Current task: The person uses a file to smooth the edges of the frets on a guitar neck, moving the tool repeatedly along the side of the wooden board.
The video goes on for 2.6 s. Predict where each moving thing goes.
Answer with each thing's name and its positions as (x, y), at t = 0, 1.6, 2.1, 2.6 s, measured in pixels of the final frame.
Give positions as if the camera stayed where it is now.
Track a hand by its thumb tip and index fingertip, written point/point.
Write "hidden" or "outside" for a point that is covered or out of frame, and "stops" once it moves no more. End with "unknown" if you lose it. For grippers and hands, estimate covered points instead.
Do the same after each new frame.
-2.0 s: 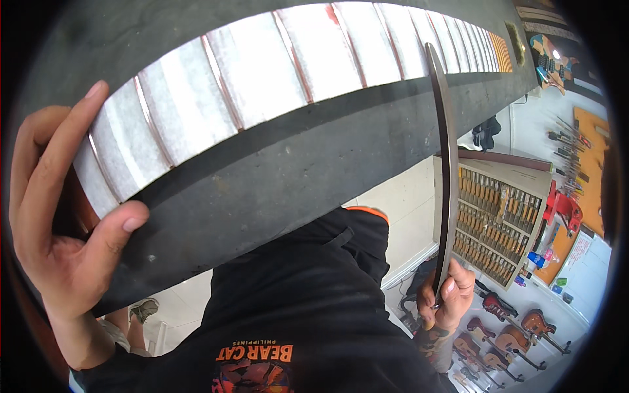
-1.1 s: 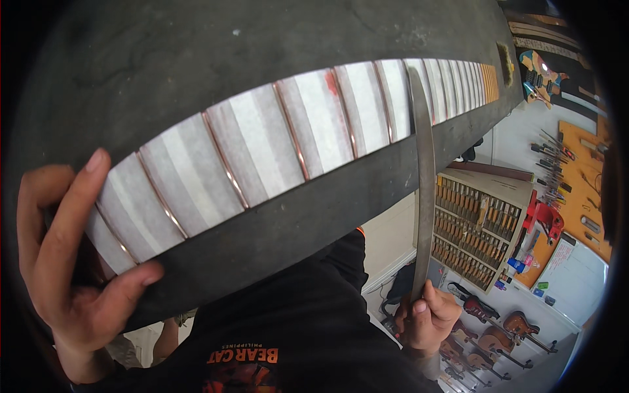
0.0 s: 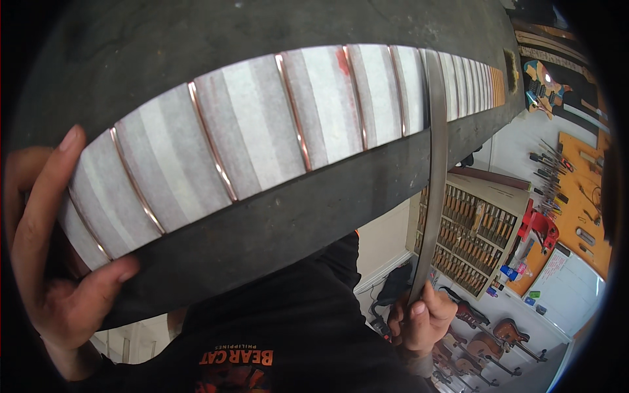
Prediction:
long metal file with wooden handle: (438, 177) (447, 159) (447, 129) (448, 193)
right hand: (414, 305)/(426, 277) (424, 290)/(431, 252) (447, 247)/(442, 197) (413, 307)/(422, 278)

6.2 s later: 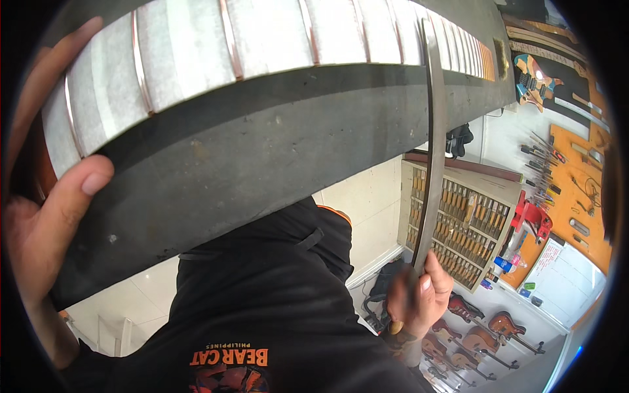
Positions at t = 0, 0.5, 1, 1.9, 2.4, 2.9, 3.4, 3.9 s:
long metal file with wooden handle: (436, 162) (438, 110) (475, 112) (380, 152) (399, 163) (428, 172) (441, 179) (442, 40)
left hand: (108, 167)/(74, 50) (104, 188)/(75, 47) (108, 199)/(81, 54) (95, 190)/(56, 70) (97, 177)/(72, 50) (76, 183)/(62, 77) (103, 175)/(72, 63) (130, 173)/(106, 48)
right hand: (426, 279)/(426, 244) (429, 241)/(433, 197) (480, 210)/(465, 161) (411, 275)/(410, 244) (409, 295)/(420, 261) (403, 298)/(416, 269) (404, 302)/(416, 273) (472, 93)/(459, 67)

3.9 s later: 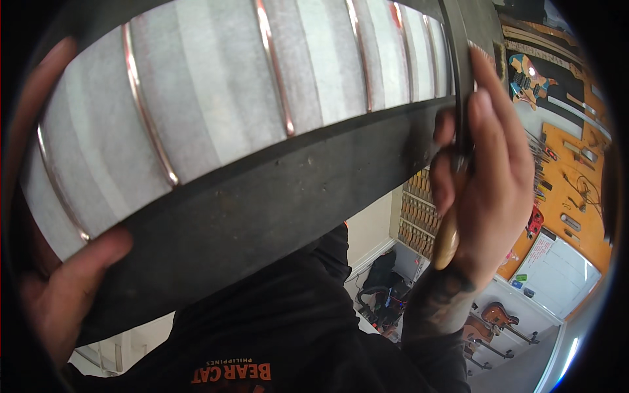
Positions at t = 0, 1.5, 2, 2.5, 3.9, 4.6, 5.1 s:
long metal file with wooden handle: (460, 59) (454, 161) (450, 184) (460, 63) (377, 174) (395, 176) (422, 191)
right hand: (487, 120)/(471, 85) (432, 281)/(436, 245) (417, 297)/(426, 268) (498, 96)/(468, 57) (410, 307)/(392, 275) (411, 314)/(416, 289) (406, 318)/(413, 298)

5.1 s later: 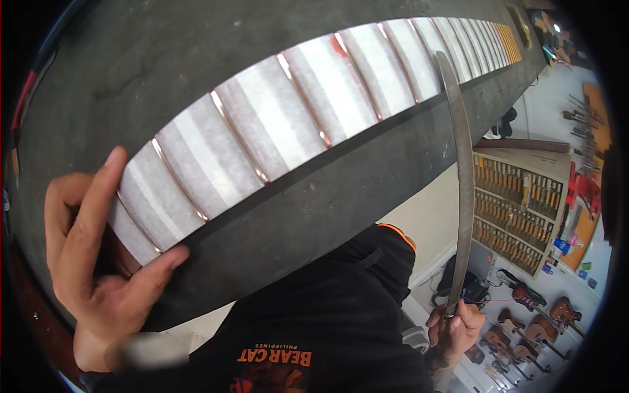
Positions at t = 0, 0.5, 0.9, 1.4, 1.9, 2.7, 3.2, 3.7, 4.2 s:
long metal file with wooden handle: (466, 187) (476, 182) (472, 132) (471, 155) (469, 132) (484, 162) (489, 157) (478, 85) (491, 158)
left hand: (175, 259)/(112, 153) (178, 270)/(109, 156) (179, 268)/(105, 158) (164, 262)/(104, 170) (169, 255)/(101, 163) (182, 237)/(114, 136) (164, 251)/(95, 154) (165, 265)/(86, 159) (189, 262)/(102, 149)
right hand: (455, 322)/(461, 300) (456, 319)/(466, 298) (476, 261)/(475, 217) (462, 304)/(466, 276) (468, 272)/(468, 230) (471, 303)/(469, 275) (463, 312)/(462, 283) (519, 202)/(490, 153) (468, 309)/(464, 281)

